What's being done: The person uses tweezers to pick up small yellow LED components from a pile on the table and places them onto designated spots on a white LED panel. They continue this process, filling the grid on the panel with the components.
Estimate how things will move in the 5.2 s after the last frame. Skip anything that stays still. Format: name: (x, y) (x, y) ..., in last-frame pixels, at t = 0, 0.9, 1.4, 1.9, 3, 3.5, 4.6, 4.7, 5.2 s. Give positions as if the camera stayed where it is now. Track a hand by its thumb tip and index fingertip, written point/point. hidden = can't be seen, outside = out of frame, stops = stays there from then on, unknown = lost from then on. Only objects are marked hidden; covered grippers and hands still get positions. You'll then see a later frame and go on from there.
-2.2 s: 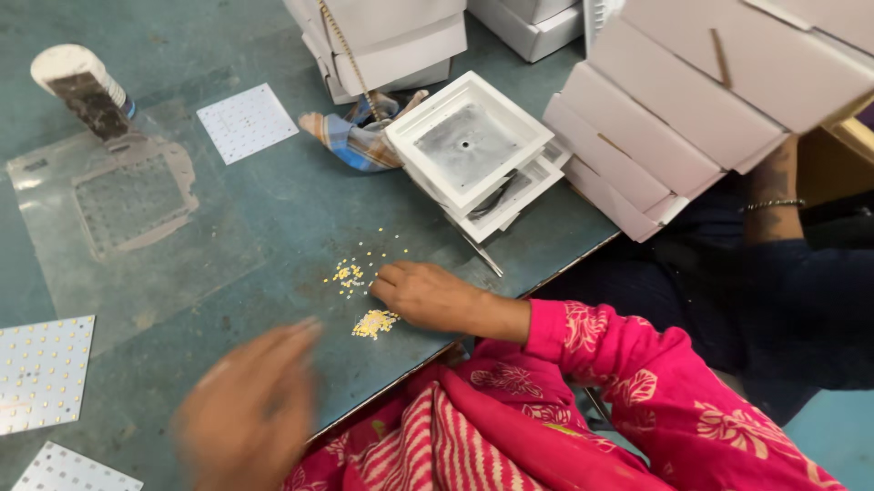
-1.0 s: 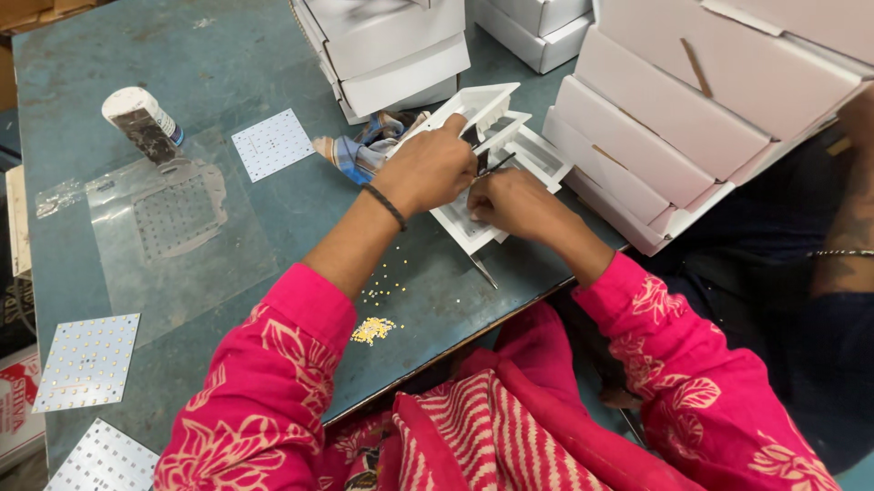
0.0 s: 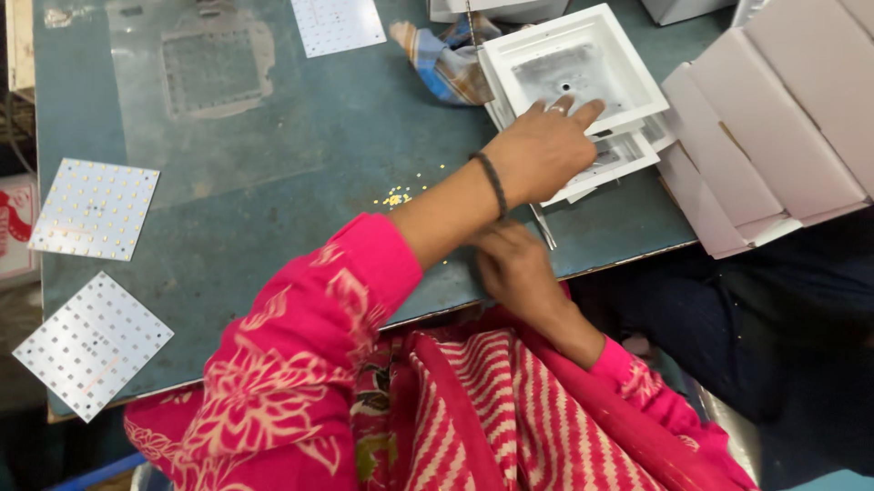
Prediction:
white square lamp housing: (571, 78) (464, 128) stops
white LED panel with empty pads: (93, 345) (93, 345) (93, 345) (93, 345) (93, 345) (93, 345) (116, 363) (113, 355) (230, 312)
pile of small yellow LEDs: (406, 278) (406, 278) (418, 253) (411, 267) (422, 225) hidden (432, 210) stops
left hand: (560, 161)/(567, 152) (324, 354)/(325, 339) (312, 349)/(313, 338) (321, 355)/(321, 342) (254, 371)/(250, 360) (228, 389)/(222, 383) (10, 368)/(37, 365) (12, 375)/(31, 371) (143, 339)/(158, 338)
right hand: (479, 247)/(466, 231) (426, 144)/(407, 122) (422, 194)/(403, 210) (404, 246)/(392, 198) (399, 295)/(360, 253) (392, 240)/(368, 230) (388, 309)/(369, 306) (389, 309)/(371, 305) (403, 308)/(387, 307)

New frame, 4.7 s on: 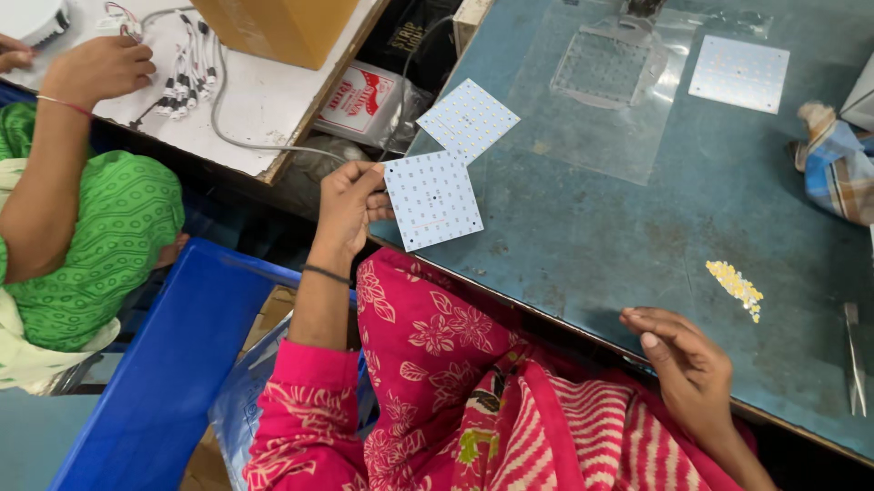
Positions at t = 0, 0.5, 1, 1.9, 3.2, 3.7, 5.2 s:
white LED panel with empty pads: (433, 199) (526, 234) (573, 259) (582, 248) stops
white panel filled with yellow LEDs: (468, 120) (468, 120) (468, 120) (468, 120) (449, 140) (440, 234) (452, 229)
left hand: (380, 165)/(386, 170) (465, 205)/(470, 211) (517, 228)/(525, 233) (382, 85)/(380, 94) (409, 157)/(411, 147) (401, 279)/(403, 259) (412, 277)/(413, 257)
right hand: (642, 331)/(628, 316) (646, 340)/(633, 328) (672, 334)/(660, 321) (674, 323)/(667, 310) (664, 301)/(655, 285) (676, 307)/(668, 300) (660, 302)/(653, 297)

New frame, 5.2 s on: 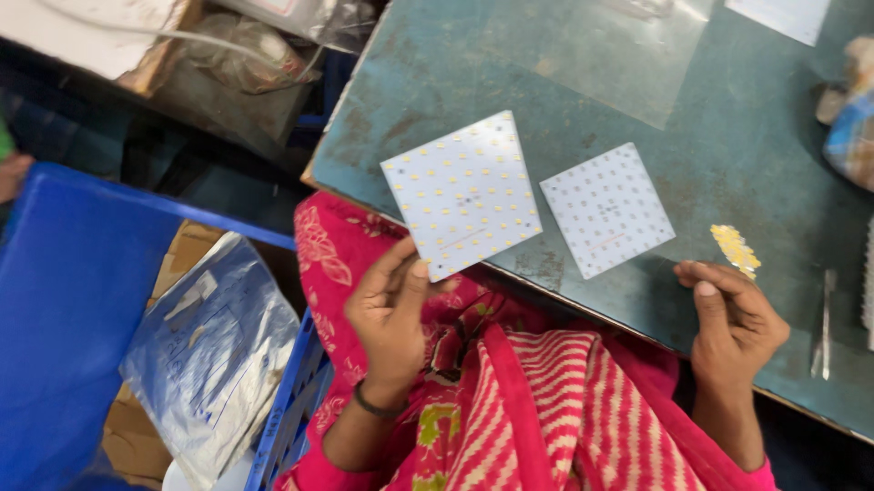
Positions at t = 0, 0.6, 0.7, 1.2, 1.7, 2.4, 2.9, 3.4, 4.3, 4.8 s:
white LED panel with empty pads: (608, 210) (608, 210) (608, 210) (608, 210) (608, 210) (631, 216) (627, 229) (650, 224) (607, 202) (589, 215)
white panel filled with yellow LEDs: (462, 195) (405, 108) (403, 105) (447, 116) (455, 117) stops
metal tweezers: (825, 325) (825, 325) (825, 325) (833, 331) (853, 335) (831, 326) (847, 378) (833, 340) (859, 271) (838, 212)
pile of small yellow LEDs: (736, 248) (736, 248) (736, 248) (736, 248) (736, 248) (736, 248) (736, 248) (736, 248) (736, 248) (724, 208)
left hand: (418, 265)/(415, 237) (410, 150)/(391, 127) (417, 148)/(397, 122) (468, 105)/(459, 92) (620, 163)/(620, 140) (590, 246)/(581, 180) (628, 151)/(620, 132) (722, 111)/(708, 109) (704, 124)/(674, 134) (709, 135)/(679, 149)
right hand: (701, 280)/(693, 274) (715, 289)/(709, 274) (718, 290)/(713, 276) (856, 372)/outside outside/(861, 375) (834, 362)/(826, 324) (834, 355)/(840, 346) (868, 320)/(822, 287) outside/(838, 224) (856, 179)/(823, 158)

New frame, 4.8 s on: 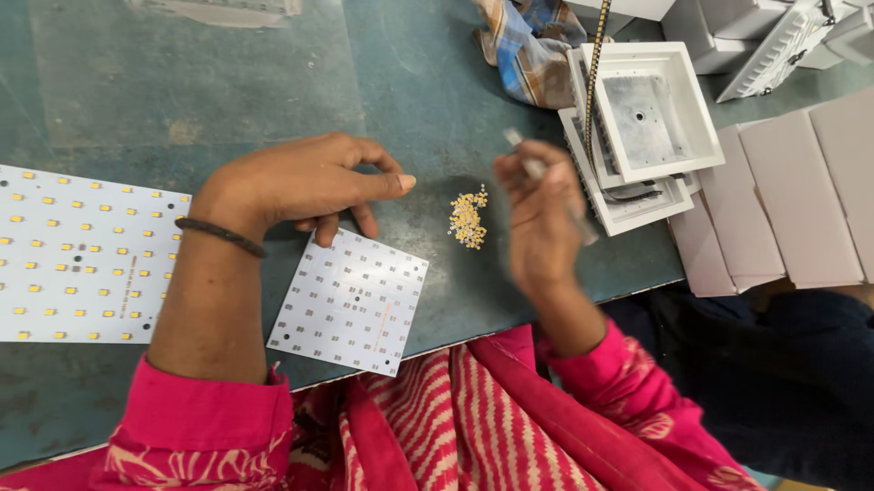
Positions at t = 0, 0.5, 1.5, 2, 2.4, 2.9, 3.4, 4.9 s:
white LED panel with empty pads: (350, 300) (365, 313) stops
metal tweezers: (550, 187) (546, 236) (601, 243) (525, 306) (514, 312) (545, 268) (543, 270) (547, 279)
pile of small yellow LEDs: (468, 220) (472, 240) (463, 217) stops
left hand: (414, 182)/(398, 184) (403, 176)/(384, 179) (379, 173)/(355, 175) (393, 186)/(367, 193) (395, 191)/(374, 199) (397, 190)/(372, 201) (397, 194)/(372, 209) (377, 206)/(365, 205)
right hand: (550, 170)/(519, 148) (545, 228)/(497, 218) (616, 235)/(569, 220) (502, 308)/(497, 293) (489, 312)/(496, 298) (526, 254)/(528, 251) (519, 259)/(526, 253) (527, 267)/(532, 261)

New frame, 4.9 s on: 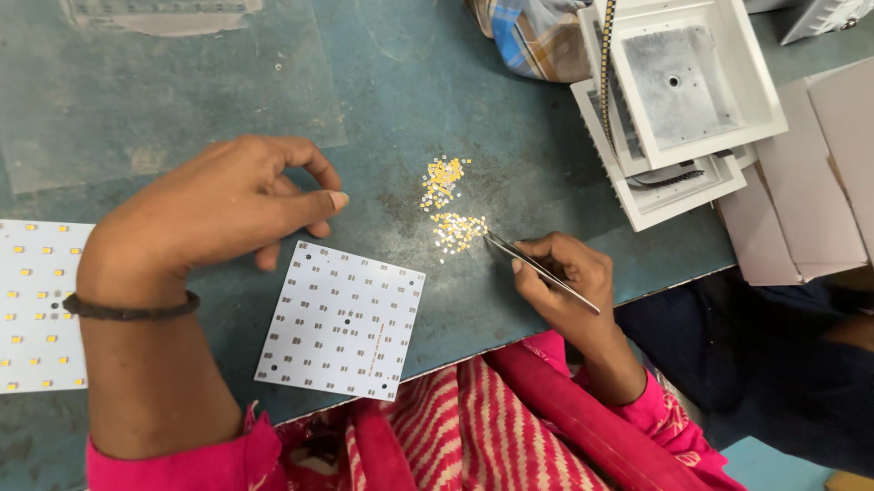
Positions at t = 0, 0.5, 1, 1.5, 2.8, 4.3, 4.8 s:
metal tweezers: (542, 273) (540, 269) (488, 329) (453, 378) (518, 186) (492, 359) (464, 396)
left hand: (331, 209)/(324, 204) (328, 211)/(320, 205) (317, 216)/(310, 208) (325, 214)/(312, 207) (329, 203)/(325, 194) stops
right hand: (520, 259)/(526, 253) (518, 256)/(525, 248) (456, 315)/(463, 310) (413, 367)/(422, 357) (502, 170)/(490, 172) (461, 364)/(466, 346) (437, 390)/(444, 380)

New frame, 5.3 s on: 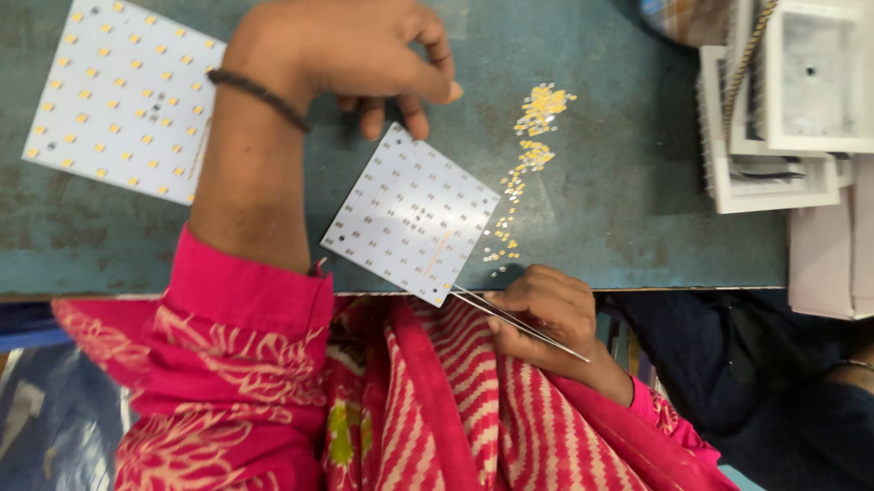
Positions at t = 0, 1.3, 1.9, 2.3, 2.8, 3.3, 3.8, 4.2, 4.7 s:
metal tweezers: (520, 325) (527, 308) (546, 301) (558, 282) (560, 281) (539, 293) (537, 294) (565, 271) (560, 270)
right hand: (492, 314)/(502, 300) (499, 297)/(506, 287) (515, 286)/(522, 272) (531, 266)/(542, 258) (528, 268)/(539, 255) (509, 283)/(517, 273) (511, 285)/(515, 270) (535, 256)/(545, 249) (529, 256)/(539, 247)

